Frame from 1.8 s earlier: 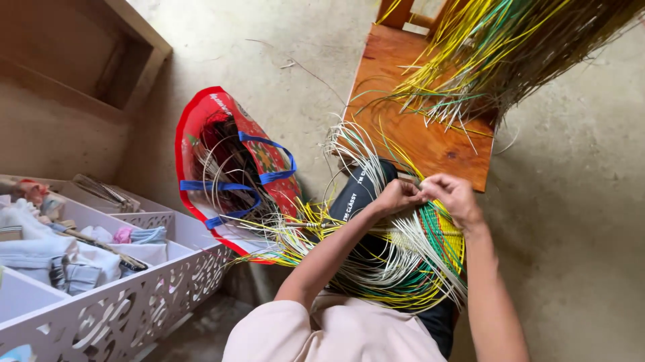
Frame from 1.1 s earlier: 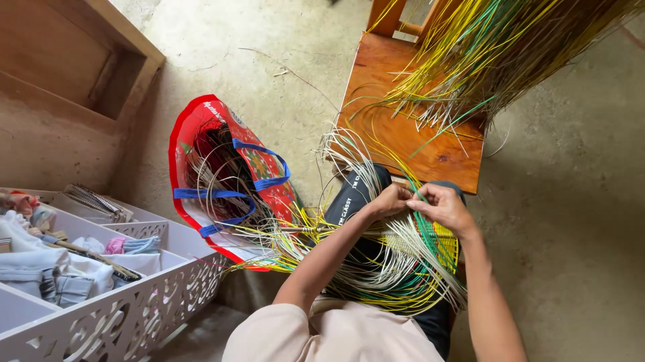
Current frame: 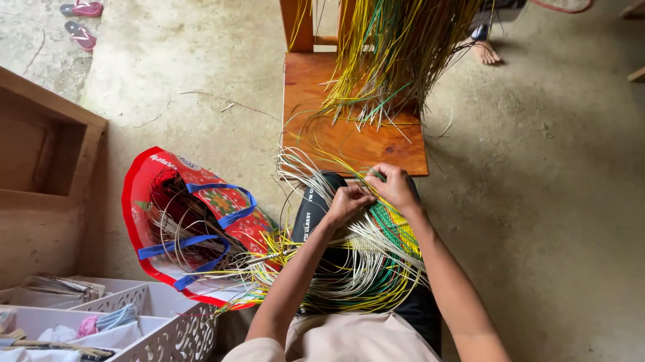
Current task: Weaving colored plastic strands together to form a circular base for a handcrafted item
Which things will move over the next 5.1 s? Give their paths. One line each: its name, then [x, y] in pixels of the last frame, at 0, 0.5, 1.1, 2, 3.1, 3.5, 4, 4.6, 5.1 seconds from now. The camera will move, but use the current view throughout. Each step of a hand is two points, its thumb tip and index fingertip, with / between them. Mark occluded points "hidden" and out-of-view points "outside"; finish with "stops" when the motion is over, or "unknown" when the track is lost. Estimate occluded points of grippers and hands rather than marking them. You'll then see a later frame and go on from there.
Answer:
left hand: [374, 201]/[370, 202] [372, 199]/[368, 205] [375, 196]/[371, 201] [374, 196]/[371, 204] [381, 205]/[377, 208] [380, 202]/[378, 202] [385, 198]/[381, 202] [383, 195]/[381, 199] [385, 193]/[383, 194]
right hand: [365, 184]/[366, 179] [378, 202]/[384, 202] [364, 179]/[366, 180] [381, 202]/[387, 202] [381, 196]/[391, 201] [366, 191]/[373, 193] [380, 198]/[388, 199] [381, 194]/[389, 197] [381, 191]/[384, 178]

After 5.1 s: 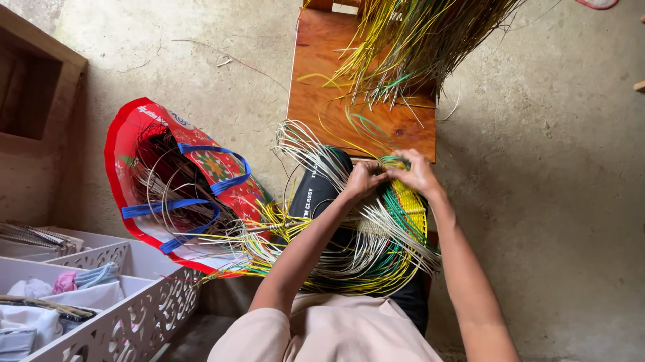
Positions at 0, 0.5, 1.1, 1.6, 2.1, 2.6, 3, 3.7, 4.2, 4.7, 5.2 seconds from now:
woven piece of yellow, green and white strands: [374, 224] [373, 225] [373, 225] [373, 224] [372, 222] [373, 222] [371, 221] [376, 220] [372, 212] stops
left hand: [390, 175]/[388, 176] [386, 174]/[382, 177] [389, 173]/[386, 173] [389, 175]/[388, 172] [389, 174]/[386, 173] [393, 177]/[387, 173] [400, 176]/[393, 164] [419, 114]/[417, 116] [380, 83]/[386, 79] [308, 37]/[305, 42] [394, 172]/[408, 147]
right hand: [387, 173]/[392, 159] [386, 177]/[394, 174] [393, 179]/[401, 171] [395, 166]/[397, 165] [395, 176]/[397, 166] [415, 184]/[420, 143] [421, 186]/[429, 149] [444, 196]/[452, 171] [438, 222]/[442, 218] [460, 247]/[456, 240] [455, 242]/[480, 238]

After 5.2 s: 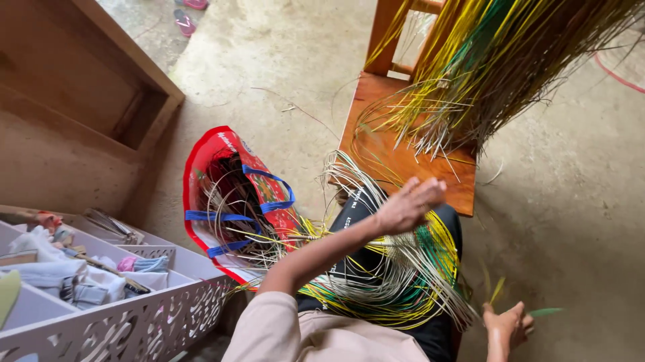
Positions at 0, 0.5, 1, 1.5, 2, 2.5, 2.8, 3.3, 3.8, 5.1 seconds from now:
left hand: [429, 213]/[446, 191] [437, 251]/[447, 221] [437, 297]/[453, 263] [425, 229]/[428, 223] [419, 223]/[423, 216] [418, 224]/[423, 217] [419, 222]/[423, 216] [439, 218]/[437, 211] [439, 208]/[435, 206] [438, 202]/[437, 200]
right hand: [486, 303]/[514, 305] [456, 280]/[455, 280] [474, 258]/[473, 256] [441, 235]/[439, 226] [429, 225]/[424, 216] [429, 224]/[423, 215] [431, 215]/[429, 215] [451, 190]/[449, 188] [441, 211]/[437, 202] [455, 190]/[444, 185]

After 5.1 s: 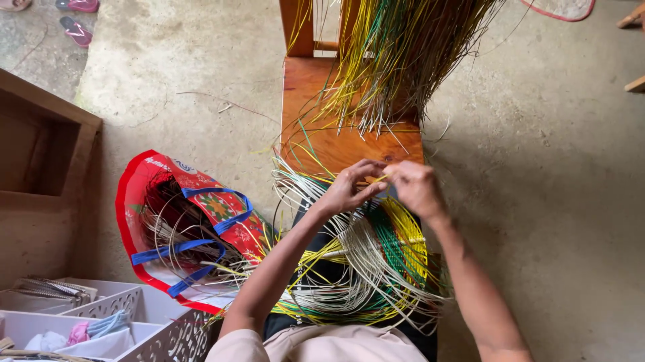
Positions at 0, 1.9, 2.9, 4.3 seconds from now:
woven piece of yellow, green and white strands: [361, 245] [359, 246] [376, 240] [376, 249]
left hand: [385, 190]/[384, 187] [376, 185]/[379, 184] [367, 258]/[368, 258] [349, 235]/[343, 236]

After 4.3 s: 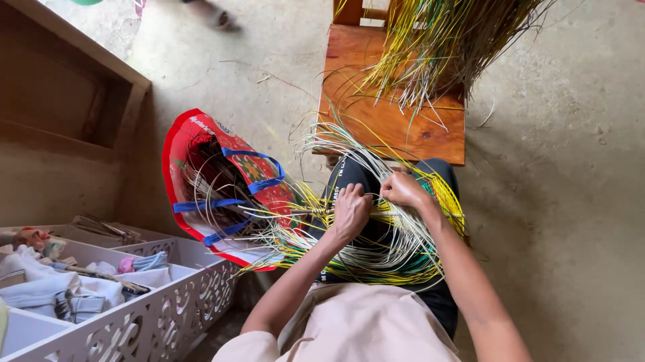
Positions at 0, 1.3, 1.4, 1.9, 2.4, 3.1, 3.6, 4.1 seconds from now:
left hand: [374, 203]/[368, 203] [380, 211]/[377, 212] [379, 211]/[376, 213] [367, 218]/[361, 218] [303, 264]/[293, 270] [339, 236]/[336, 238] [322, 241]/[323, 246] [330, 245]/[332, 249]
right hand: [384, 194]/[382, 198] [380, 182]/[384, 183] [380, 180]/[382, 177] [377, 215]/[369, 206] [379, 216]/[371, 206] [376, 215]/[369, 207] [343, 249]/[342, 249] [340, 244]/[331, 239]

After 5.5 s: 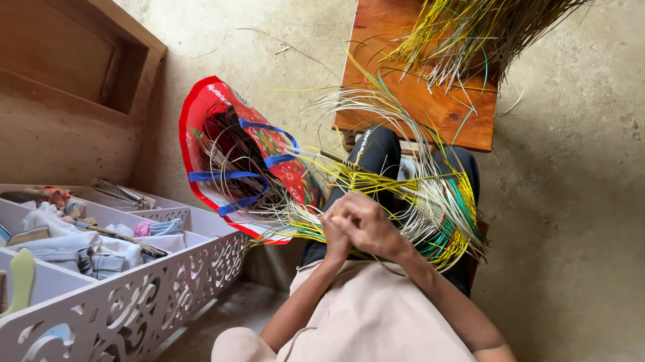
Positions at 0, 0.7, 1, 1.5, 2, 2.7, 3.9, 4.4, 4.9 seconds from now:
left hand: [354, 210]/[352, 201] [345, 201]/[349, 200] [344, 200]/[353, 203] [359, 210]/[353, 198] [348, 213]/[351, 211] [349, 215]/[353, 204] [357, 212]/[362, 202] stops
right hand: [333, 219]/[345, 225] [357, 209]/[355, 211] [355, 210]/[353, 206] [351, 222]/[355, 225] [359, 213]/[350, 211] [363, 210]/[369, 215] [380, 194]/[375, 196] [376, 210]/[378, 212] [372, 221]/[375, 227]

